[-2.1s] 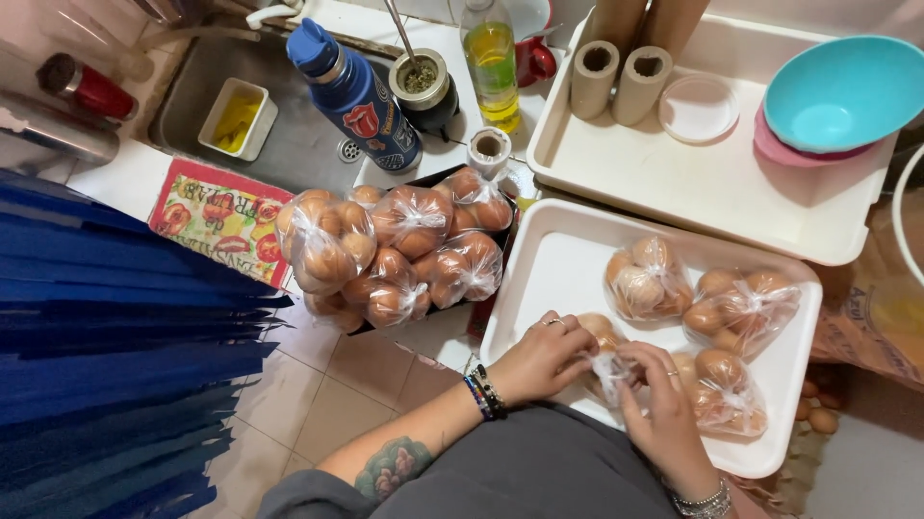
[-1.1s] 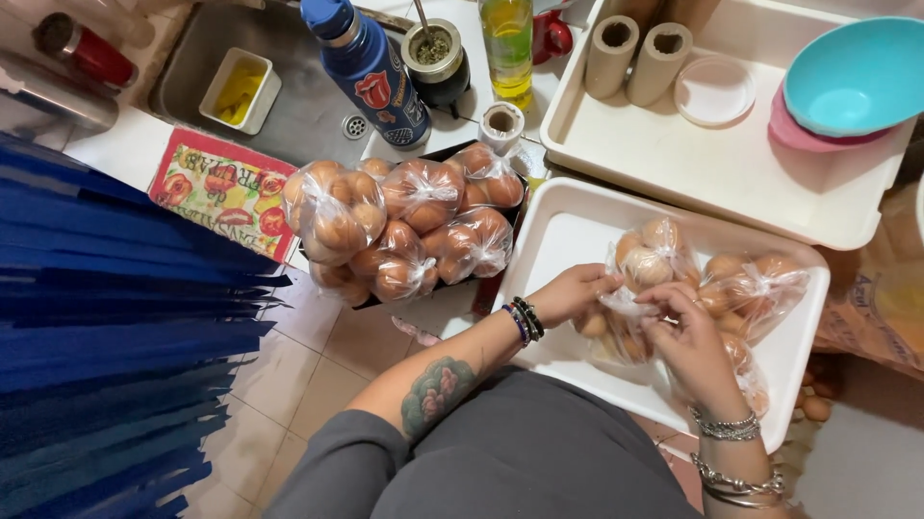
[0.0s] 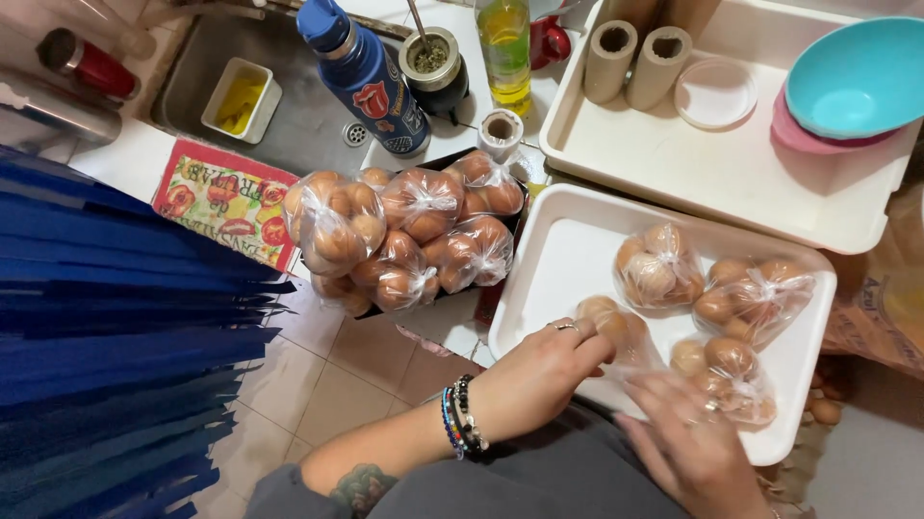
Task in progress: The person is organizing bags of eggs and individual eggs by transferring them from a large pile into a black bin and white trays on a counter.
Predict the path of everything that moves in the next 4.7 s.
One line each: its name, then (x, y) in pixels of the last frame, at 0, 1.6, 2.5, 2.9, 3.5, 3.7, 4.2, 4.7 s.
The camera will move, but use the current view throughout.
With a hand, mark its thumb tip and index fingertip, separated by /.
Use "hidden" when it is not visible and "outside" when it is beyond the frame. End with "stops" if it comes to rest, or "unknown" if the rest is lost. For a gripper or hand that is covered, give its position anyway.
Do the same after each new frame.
clear bag of brown eggs: (616, 340) (616, 346) (648, 358) (654, 361) (650, 361) (647, 358) (623, 335) (658, 322)
cracked pale egg: hidden hidden (626, 323) (632, 327) (627, 337) (631, 338) (670, 345) (659, 356)
left hand: (580, 368)/(594, 368) (598, 300)/(594, 306) (598, 311)/(600, 318) (597, 311)/(596, 320) (610, 319)/(606, 326) (594, 308)/(589, 320) (582, 297)/(571, 296) (634, 339)/(626, 336)
right hand: (637, 408)/(643, 388) (629, 331)/(630, 321) (651, 356)/(660, 318) (633, 358)/(661, 321) (618, 357)/(638, 322) (614, 355)/(637, 324) (639, 360)/(674, 325) (632, 357)/(672, 333)

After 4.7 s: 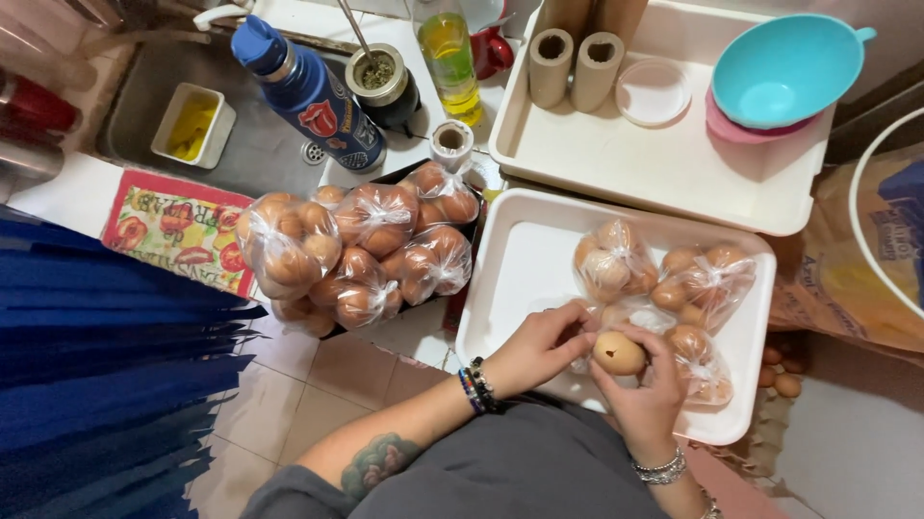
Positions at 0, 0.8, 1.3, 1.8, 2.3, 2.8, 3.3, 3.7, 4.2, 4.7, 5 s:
clear bag of brown eggs: (614, 320) (607, 332) (595, 329) (596, 332) (601, 332) (641, 336) (633, 322) (636, 319) (636, 320) (624, 340) (593, 337)
cracked pale egg: (618, 353) (662, 361) (795, 381) (849, 452) hidden hidden hidden hidden hidden hidden hidden
brown egg: hidden hidden hidden hidden hidden hidden hidden hidden hidden (804, 440) (597, 368)
left hand: (592, 338)/(585, 336) (566, 344)/(579, 342) (565, 345)/(584, 345) (565, 340)/(576, 344) (559, 351)/(600, 315) (589, 354)/(648, 308) (580, 345)/(624, 293) (590, 363)/(647, 307) (591, 365)/(645, 311) (580, 378)/(631, 321) (567, 385)/(620, 331)
right hand: (593, 356)/(627, 329) (649, 364)/(661, 343) (736, 354)/(777, 353) (895, 437)/(859, 389) outside (735, 402)/(740, 400) (702, 372)/(710, 372) (669, 310)/(667, 302) (785, 329)/(789, 318) (803, 450)/(802, 419) (605, 396)/(627, 350)

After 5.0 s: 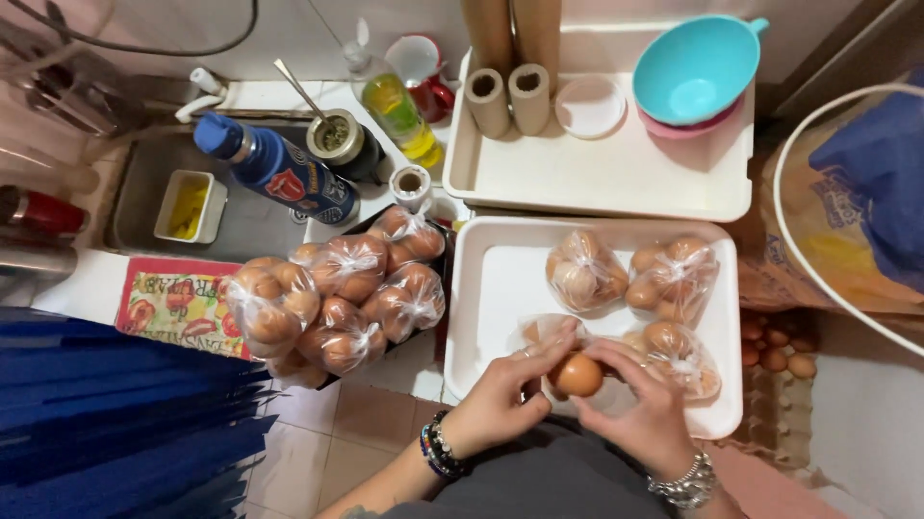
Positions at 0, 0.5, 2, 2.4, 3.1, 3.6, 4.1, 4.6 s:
clear bag of brown eggs: (556, 346) (541, 347) (522, 361) (538, 362) (532, 353) (532, 351) (526, 329) (518, 344)
left hand: (539, 396)/(577, 336) (531, 397)/(562, 340) (515, 356)/(523, 320) (526, 355)/(539, 321) (523, 329)/(530, 336) (520, 324)/(519, 328) (507, 322)/(507, 330) (505, 327)/(506, 336)
right hand: (589, 401)/(601, 353) (549, 378)/(553, 362) (544, 345)/(536, 330) (538, 333)/(527, 334) (546, 360)/(534, 338) (556, 348)/(548, 336) (552, 341)/(539, 346) (538, 343)/(529, 346)

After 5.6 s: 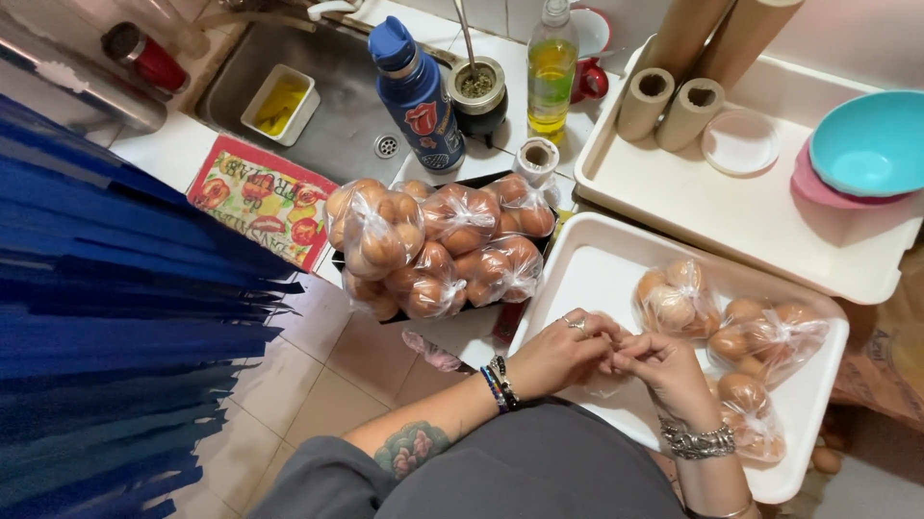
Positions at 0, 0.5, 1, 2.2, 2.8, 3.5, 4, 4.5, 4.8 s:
clear bag of brown eggs: (603, 368) (602, 369) (603, 362) (610, 348) (604, 364) (641, 383) (627, 378) (613, 309) (609, 277)
left hand: (602, 358)/(608, 354) (606, 362)/(621, 343) (618, 352)/(617, 347) (586, 313)/(624, 335) (582, 357)/(612, 324) (606, 384)/(624, 326) (622, 380)/(616, 337) (620, 312)/(607, 288) (627, 285)/(596, 263)
right hand: (612, 360)/(621, 360) (613, 359)/(613, 356) (617, 362)/(623, 355) (667, 377)/(650, 357) (662, 400)/(658, 360) (679, 365)/(628, 345) (670, 375)/(625, 337) (670, 324)/(685, 304) (645, 320)/(708, 277)

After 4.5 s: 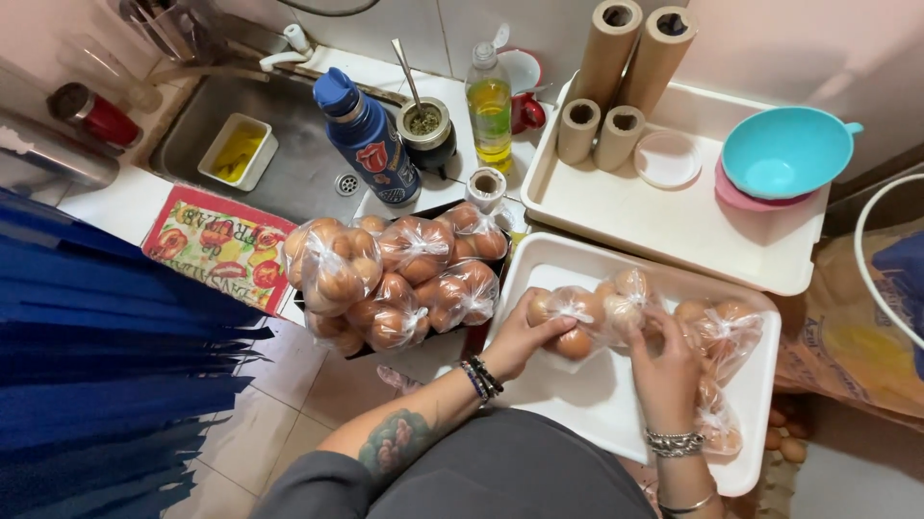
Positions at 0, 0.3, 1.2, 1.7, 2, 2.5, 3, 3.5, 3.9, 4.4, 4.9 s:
clear bag of brown eggs: (566, 321) (563, 292) (555, 290) stops
clear bag of brown and pale eggs: (631, 306) (628, 302) (652, 323) (602, 418) (578, 388) (569, 383) (592, 403) (576, 365) (639, 311) (622, 304) (624, 310)
clear bag of brown and pale eggs: (715, 418) (715, 418) (715, 418) (715, 418) (715, 418) (715, 418) (715, 418) (715, 418) (715, 418) (715, 418) (690, 408)
left hand: (572, 324)/(560, 302) (580, 298)/(550, 280) (565, 349)/(563, 320) (566, 395)/(619, 379) (571, 423)/(584, 339) (567, 413)/(556, 321) (553, 387)/(580, 342) (595, 426)/(622, 378) (560, 406)/(621, 399) (575, 429)/(615, 395) (580, 397)/(589, 388)
right hand: (620, 331)/(633, 310) (601, 330)/(652, 283) (641, 337)/(673, 322) (620, 465)/(631, 400) (608, 434)/(610, 348) (600, 414)/(594, 346) (624, 425)/(588, 357) (595, 397)/(616, 328) (630, 329)/(652, 293) (615, 329)/(623, 287) (654, 429)/(711, 372)

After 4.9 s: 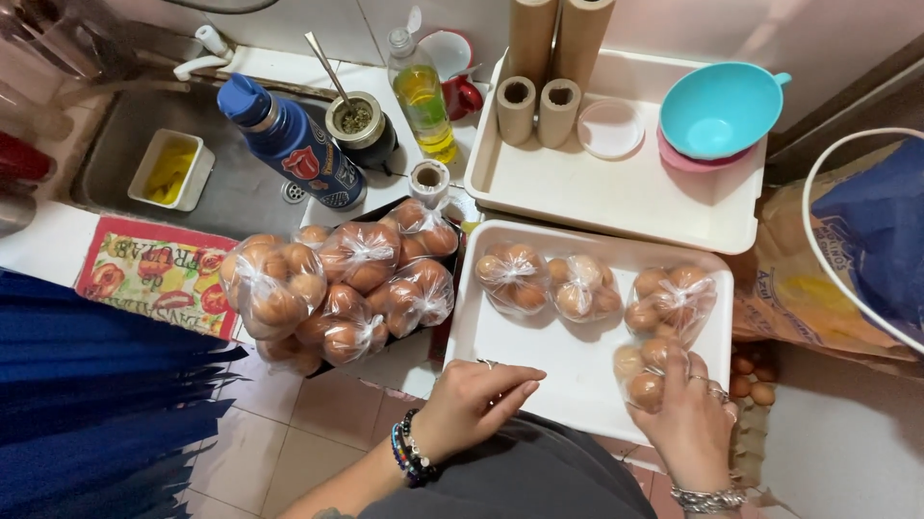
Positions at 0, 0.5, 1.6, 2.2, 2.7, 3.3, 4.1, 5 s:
clear bag of brown and pale eggs: (653, 376) (638, 373) (548, 391) (521, 395) (535, 392) (513, 387) (517, 357) (485, 345)
left hand: (534, 390)/(543, 378) (533, 382)/(536, 381) (543, 435)/(520, 312) (475, 376)/(522, 327) (530, 413)/(528, 330) (496, 330)/(525, 334) (496, 324)/(512, 337) (528, 379)/(533, 358)
right hand: (622, 401)/(670, 337) (631, 383)/(655, 335) (606, 360)/(559, 339) (579, 371)/(553, 348) (594, 358)/(558, 338) (572, 368)/(560, 351) (526, 344)/(537, 320) (643, 304)/(689, 285)

